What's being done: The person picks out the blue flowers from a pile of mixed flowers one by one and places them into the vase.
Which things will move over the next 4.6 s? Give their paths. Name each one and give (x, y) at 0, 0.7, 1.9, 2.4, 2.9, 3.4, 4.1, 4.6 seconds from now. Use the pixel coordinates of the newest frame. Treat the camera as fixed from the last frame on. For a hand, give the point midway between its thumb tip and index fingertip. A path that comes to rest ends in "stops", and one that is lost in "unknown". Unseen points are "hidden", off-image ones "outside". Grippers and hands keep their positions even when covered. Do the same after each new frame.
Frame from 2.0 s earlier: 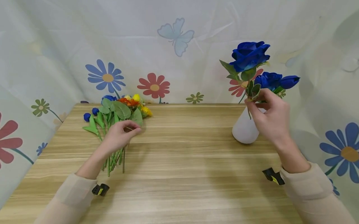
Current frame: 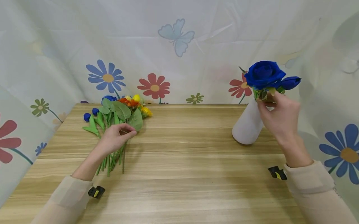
dark blue rose: (264, 77) (264, 76) (257, 75) (258, 76) (259, 77) (261, 80) (261, 85) (261, 86)
left hand: (140, 132) (140, 132) (132, 129) (125, 127) (117, 126) (115, 130) (115, 134) (114, 137)

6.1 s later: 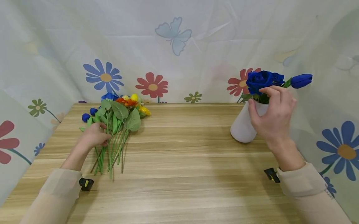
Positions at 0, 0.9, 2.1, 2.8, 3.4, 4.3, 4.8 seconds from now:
light blue rose: (110, 98) (109, 99) (106, 94) (111, 85) (119, 82) (140, 82) (148, 82)
left hand: (114, 131) (117, 130) (110, 126) (113, 122) (121, 120) (136, 122) (146, 123)
right hand: (256, 96) (237, 106) (233, 109) (227, 113) (220, 118) (210, 128) (201, 134)

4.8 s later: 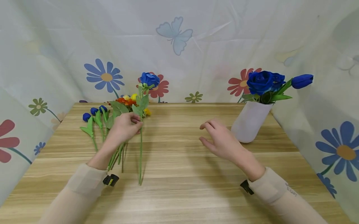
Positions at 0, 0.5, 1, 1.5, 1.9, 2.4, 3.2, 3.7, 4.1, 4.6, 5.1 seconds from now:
light blue rose: (149, 81) (156, 81) (165, 82) (171, 82) (176, 80) (178, 78) (173, 76) (172, 75) (169, 74) (166, 75) (163, 76)
left hand: (146, 122) (153, 123) (161, 124) (168, 125) (173, 126) (177, 126) (180, 125) stops
right hand: (202, 134) (194, 141) (184, 146) (176, 148) (175, 146) (176, 146) (177, 146) (177, 146) (178, 147) (177, 145) (180, 132)

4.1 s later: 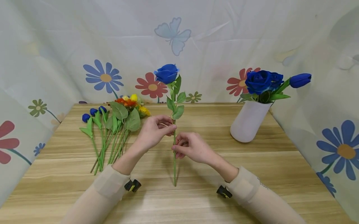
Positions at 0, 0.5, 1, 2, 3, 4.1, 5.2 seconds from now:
left hand: (178, 125) (178, 124) (179, 125) (179, 123) (178, 125) (170, 126) (162, 129)
right hand: (177, 147) (176, 145) (179, 132) (179, 131) (185, 129) (198, 120) (217, 108)

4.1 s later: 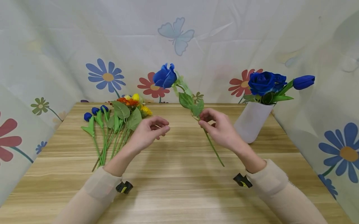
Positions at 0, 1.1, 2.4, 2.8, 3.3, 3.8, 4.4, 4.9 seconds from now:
light blue rose: (165, 77) (172, 77) (171, 82) (166, 89) (176, 80) (194, 62) (203, 55) (214, 44)
left hand: (172, 126) (164, 129) (163, 131) stops
right hand: (201, 120) (220, 108) (230, 98) (231, 96) (234, 91) (244, 87) (247, 84) (251, 82)

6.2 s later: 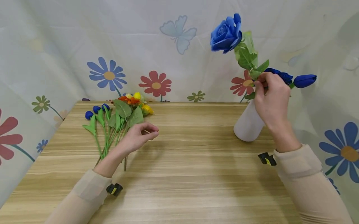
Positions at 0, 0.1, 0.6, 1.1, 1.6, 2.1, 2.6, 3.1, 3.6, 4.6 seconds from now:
light blue rose: (227, 35) (225, 37) (230, 42) (252, 42) (262, 41) (277, 48) (279, 57) (278, 58) (279, 62) (283, 59)
right hand: (256, 80) (256, 80) (257, 80) (257, 84) (258, 84) (260, 90) (261, 92) (261, 90) (261, 95) (265, 81)

